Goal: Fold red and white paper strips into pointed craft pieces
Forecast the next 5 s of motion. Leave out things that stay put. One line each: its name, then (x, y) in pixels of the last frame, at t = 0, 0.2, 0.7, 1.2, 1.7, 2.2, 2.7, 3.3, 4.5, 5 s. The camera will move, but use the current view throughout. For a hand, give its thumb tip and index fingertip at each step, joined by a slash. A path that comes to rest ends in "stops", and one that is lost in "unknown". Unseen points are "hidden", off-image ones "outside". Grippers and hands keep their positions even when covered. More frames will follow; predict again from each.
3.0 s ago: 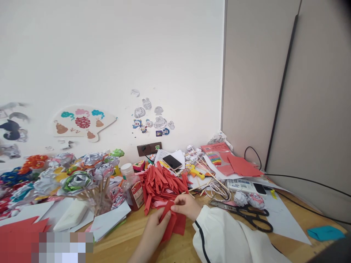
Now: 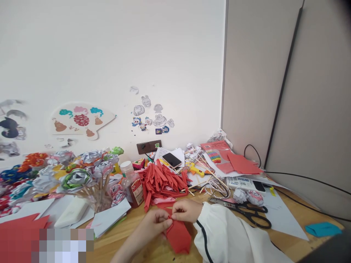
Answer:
red paper piece: (177, 234) (175, 233) (177, 230) (173, 234) (173, 229) (168, 202) (169, 204) (167, 205) (173, 210) (172, 221)
left hand: (175, 219)/(171, 227) (171, 210)/(171, 220) (174, 213)/(170, 220) (173, 212)/(167, 221) (172, 212)/(167, 219) (160, 199)/(156, 205) (164, 202)/(163, 202) (161, 199)/(162, 199) (168, 208)/(168, 212) (174, 217)/(166, 228)
right hand: (173, 217)/(174, 218) (174, 213)/(174, 216) (173, 211)/(173, 215) (172, 217)/(172, 219) (172, 212)/(173, 215) (178, 196)/(174, 198) (176, 199)/(175, 196) (176, 198)/(174, 199) (177, 201)/(176, 203) (173, 207)/(170, 202)

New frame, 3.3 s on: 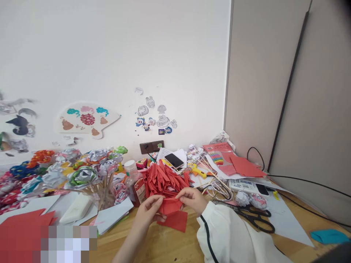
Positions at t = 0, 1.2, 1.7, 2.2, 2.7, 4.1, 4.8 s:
red paper piece: (169, 205) (175, 211) (174, 222) (170, 205) (171, 201) (171, 206) (169, 208)
left hand: (164, 199)/(165, 199) (171, 208)/(170, 212) (176, 217)/(168, 228) (168, 200)/(166, 202) (163, 202)/(163, 199) (169, 204)/(168, 207) (168, 208)/(166, 206)
right hand: (179, 199)/(176, 199) (180, 202)/(178, 203) (175, 207)/(172, 203) (172, 209)/(173, 209) (178, 198)/(174, 196) (175, 206)/(172, 207) (175, 208)/(169, 205)

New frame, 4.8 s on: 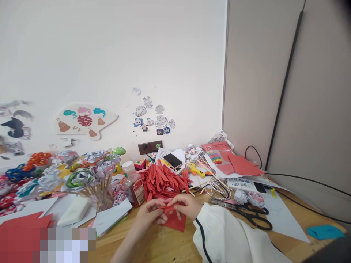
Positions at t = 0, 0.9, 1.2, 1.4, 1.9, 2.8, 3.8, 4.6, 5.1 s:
red paper piece: (167, 208) (168, 205) (170, 207) (171, 208) (171, 207) (171, 206) (172, 205) (170, 204) (179, 172)
left hand: (167, 209)/(165, 207) (166, 205)/(164, 213) (167, 212)/(167, 217) (168, 211)/(169, 218) (170, 211)/(174, 210) (170, 208)/(175, 207) (170, 209)/(170, 222) (162, 204)/(159, 217) (167, 218)/(169, 213)
right hand: (174, 208)/(168, 205) (175, 207)/(172, 208) (175, 209)/(176, 210) (173, 209)/(173, 209) (172, 209)/(170, 206) (173, 206)/(171, 205) (176, 204)/(172, 198) (179, 199)/(179, 201) (187, 173)/(188, 176)

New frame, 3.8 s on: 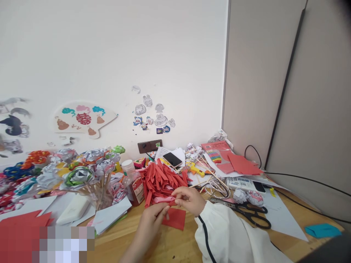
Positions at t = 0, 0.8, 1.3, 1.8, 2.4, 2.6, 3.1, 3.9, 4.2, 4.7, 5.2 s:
red paper piece: (171, 204) (170, 203) (178, 171) (166, 172) hidden hidden hidden hidden hidden hidden hidden
red paper piece: (173, 218) (173, 218) (173, 218) (169, 208) (167, 211) (168, 212) (169, 206) (170, 210) (171, 206) (171, 201) (170, 198)
left hand: (169, 208)/(169, 220) (162, 203)/(158, 215) (166, 216)/(168, 212) (166, 212)/(169, 217) (167, 206)/(170, 204) (173, 212)/(172, 202) (173, 208)/(173, 202) (171, 208)/(170, 212) (171, 209)/(169, 213) (169, 207)/(165, 209) (165, 202)/(162, 204)
right hand: (176, 203)/(172, 197) (179, 198)/(179, 200) (187, 172)/(187, 175) (169, 177)/(167, 173) (174, 202)/(178, 208) (172, 198)/(173, 207) (173, 198)/(173, 191) (175, 194)/(175, 195) (177, 191)/(178, 192) (178, 190)/(179, 191) (179, 189)/(180, 191)

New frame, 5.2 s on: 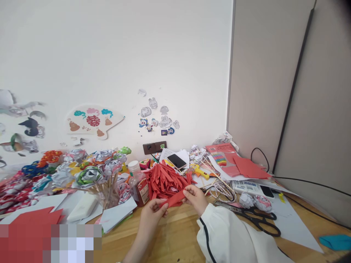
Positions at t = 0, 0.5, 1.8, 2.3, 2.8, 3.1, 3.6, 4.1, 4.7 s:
red paper piece: (175, 199) (175, 199) (175, 199) (173, 209) (175, 210) (174, 213) (169, 220) (170, 222) (170, 224)
left hand: (170, 203)/(167, 205) (170, 203)/(167, 205) (171, 203)/(167, 205) (172, 204)/(173, 210) (176, 214)/(178, 208) (176, 213)/(179, 202) (174, 206)/(175, 209) (175, 207)/(176, 211) (176, 208)/(178, 213)
right hand: (183, 191)/(184, 192) (184, 190)/(185, 192) (177, 196)/(177, 208) (176, 204)/(179, 215) (180, 192)/(181, 203) (180, 194)/(182, 205) (177, 201)/(180, 212) (173, 206)/(180, 213) (177, 203)/(180, 214)

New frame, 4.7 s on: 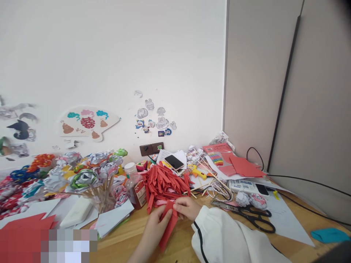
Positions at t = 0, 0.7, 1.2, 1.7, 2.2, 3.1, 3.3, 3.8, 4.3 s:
red paper piece: (168, 226) (169, 227) (175, 233) (175, 237) (175, 237) (174, 238) (175, 238) (173, 238) (172, 242)
left hand: (174, 209)/(176, 214) (174, 209)/(174, 216) (172, 204)/(177, 217) (173, 210)/(177, 220) (175, 214)/(174, 223) (170, 209)/(171, 217) (171, 211)/(172, 220) (173, 216)/(169, 226) (174, 218)/(169, 226)
right hand: (174, 204)/(177, 215) (175, 207)/(181, 215) (177, 214)/(183, 217) (175, 214)/(179, 219) (174, 212)/(178, 217) (174, 214)/(177, 219) (174, 214)/(178, 219) (173, 214)/(173, 220) (173, 217)/(174, 222)

